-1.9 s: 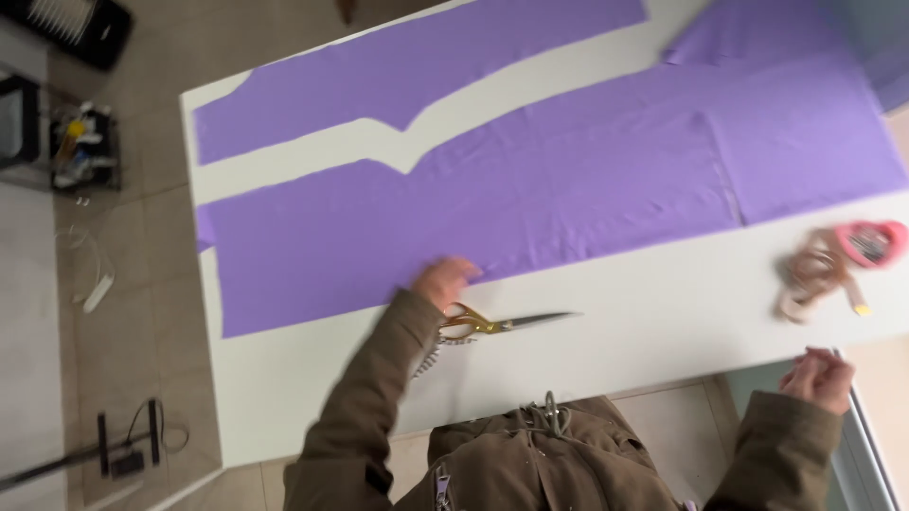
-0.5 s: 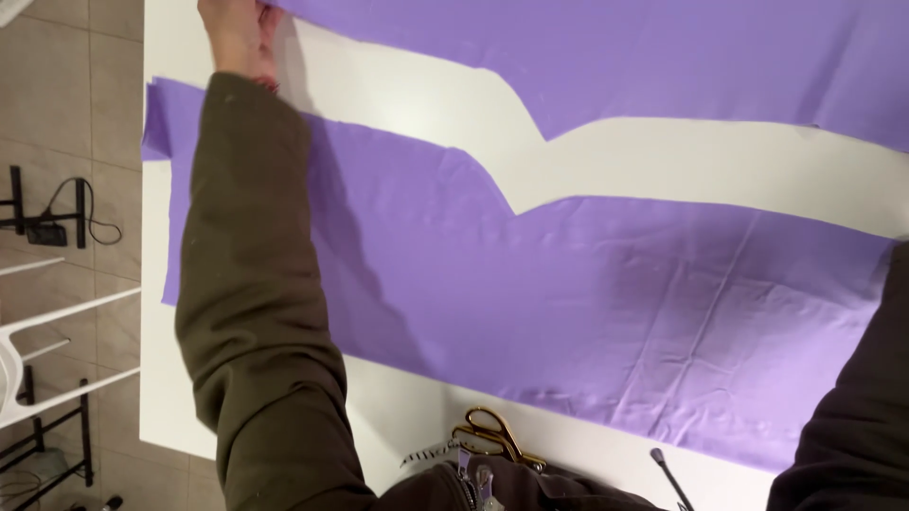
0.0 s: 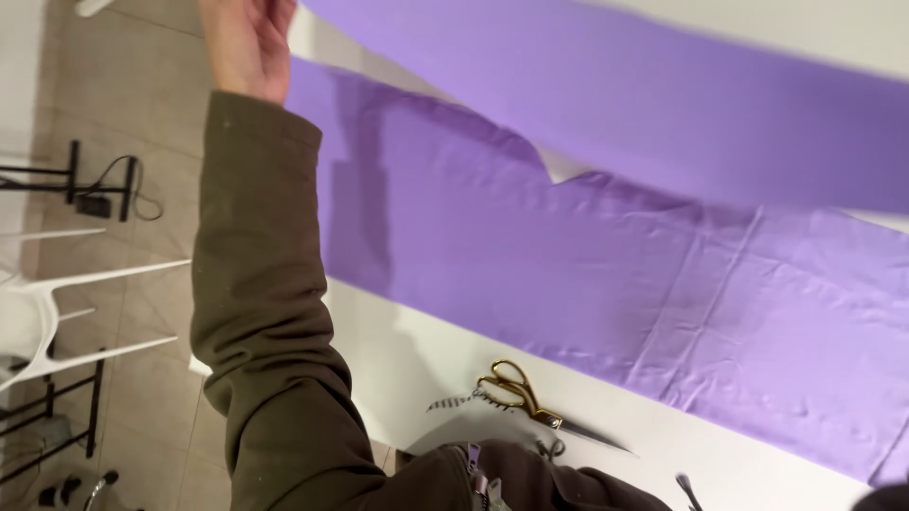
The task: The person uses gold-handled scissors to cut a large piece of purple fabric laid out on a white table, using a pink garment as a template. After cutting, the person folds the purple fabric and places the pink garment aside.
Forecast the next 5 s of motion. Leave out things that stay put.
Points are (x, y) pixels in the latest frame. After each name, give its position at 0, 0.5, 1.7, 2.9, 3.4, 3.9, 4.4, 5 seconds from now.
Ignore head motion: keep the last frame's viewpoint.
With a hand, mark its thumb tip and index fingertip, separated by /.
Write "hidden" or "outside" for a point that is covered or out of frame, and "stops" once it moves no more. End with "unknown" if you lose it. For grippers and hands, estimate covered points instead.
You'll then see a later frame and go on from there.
narrow purple fabric panel: (599, 169) (574, 293) (580, 294) (544, 272) (530, 261) (537, 258) (540, 260) (545, 266)

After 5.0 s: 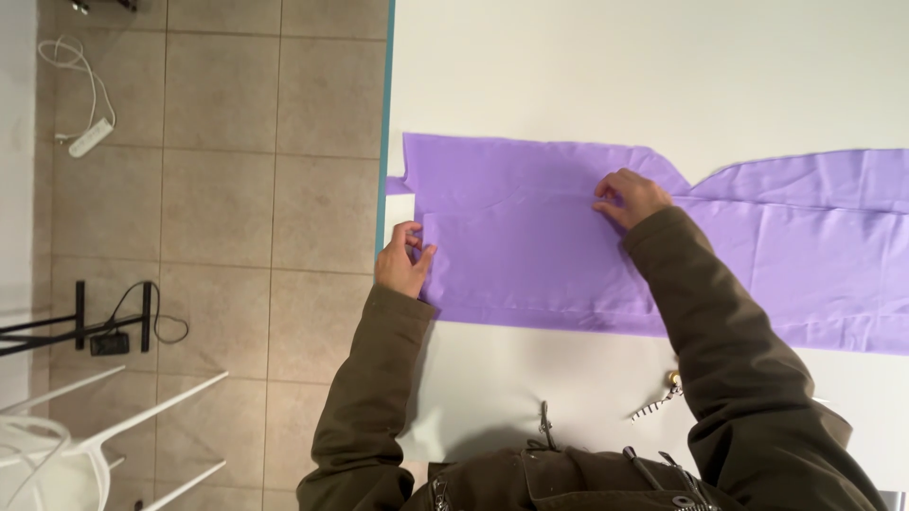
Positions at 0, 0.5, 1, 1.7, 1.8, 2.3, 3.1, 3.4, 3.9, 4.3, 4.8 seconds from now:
narrow purple fabric panel: (618, 263) (613, 261) (580, 254) (579, 241) (578, 242) (577, 240) (581, 232) (596, 233) (608, 216) stops
white tailor's chalk: hidden hidden hidden hidden hidden hidden hidden hidden hidden (561, 173) (539, 176)
left hand: (435, 246)/(419, 232) (435, 242)/(424, 242) (433, 241)/(420, 244) (441, 250)/(425, 254) (439, 249)/(425, 257) (430, 242)/(418, 252) (540, 285)/(520, 227) (558, 250)/(537, 201) (555, 248)/(538, 201) (562, 238)/(546, 196) (562, 238)/(548, 195)
right hand: (595, 206)/(603, 192) (589, 207)/(592, 194) (591, 200)/(597, 190) (595, 203)/(604, 187) (595, 202)/(605, 189) (593, 202)/(604, 192) (589, 200)/(598, 187) (594, 214)/(592, 201) (608, 194)/(617, 182) (555, 180)/(552, 162) (536, 178)/(536, 170)

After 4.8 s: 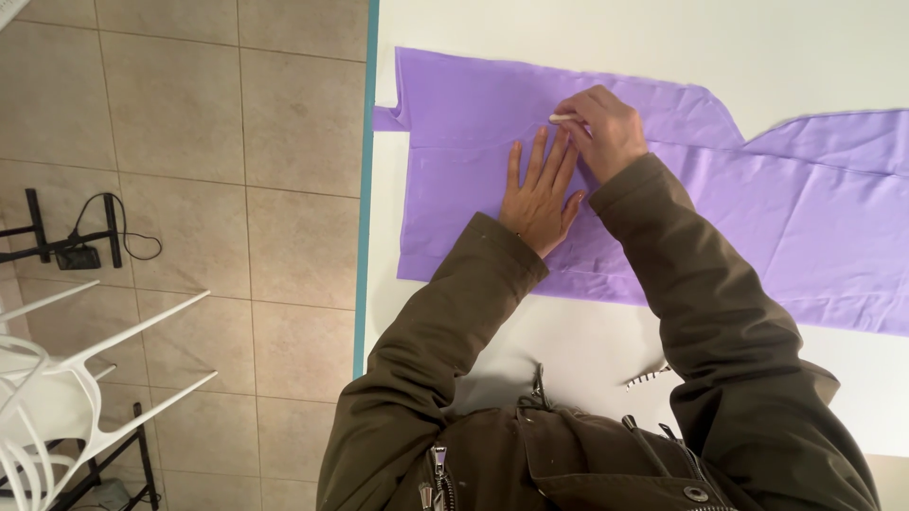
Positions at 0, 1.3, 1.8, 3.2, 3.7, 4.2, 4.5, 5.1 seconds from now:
narrow purple fabric panel: (696, 213) (696, 213) (696, 213) (696, 213) (805, 320) (837, 322) outside outside
white tailor's chalk: (562, 118) (559, 103) (544, 127) (667, 142) (757, 308) hidden hidden hidden
left hand: (582, 192)/(571, 141) (583, 198)/(574, 146) (586, 206)/(576, 149) (566, 194)/(561, 152) (455, 198)/(432, 169) (446, 198)/(429, 183) (630, 200)/(625, 181) (579, 198)/(567, 174)
right hand: (559, 119)/(560, 110) (560, 106)/(558, 100) (546, 127)/(544, 122) (657, 138)/(672, 127) (749, 304)/(748, 294) (759, 345)/(765, 342) (797, 365)/(797, 363) outside

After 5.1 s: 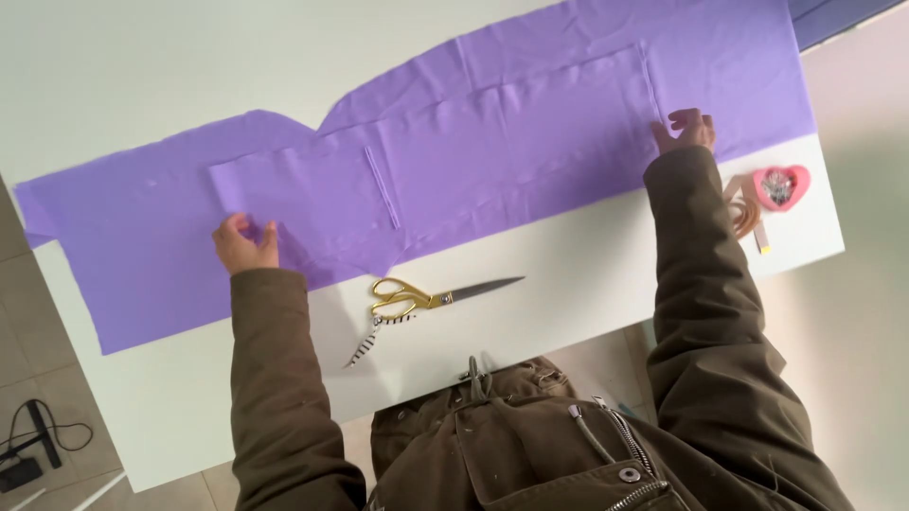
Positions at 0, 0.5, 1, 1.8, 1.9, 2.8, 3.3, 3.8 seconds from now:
narrow purple fabric panel: (454, 163) (449, 160) (471, 155) (478, 111) (480, 116) (355, 220) (276, 394) (229, 470)
left hand: (276, 222)/(245, 212) (278, 232)/(233, 228) (277, 225)/(260, 228) (331, 197)/(301, 186) (336, 198)/(308, 188) (358, 252)/(362, 232) (304, 360)/(300, 339) (399, 380)/(387, 353)
right hand: (651, 127)/(668, 122) (644, 90)/(655, 85) (642, 121)/(650, 113) (628, 134)/(625, 123) (627, 123)/(626, 115) (391, 284)/(389, 268) (382, 331)/(369, 326) (511, 269)/(513, 255)

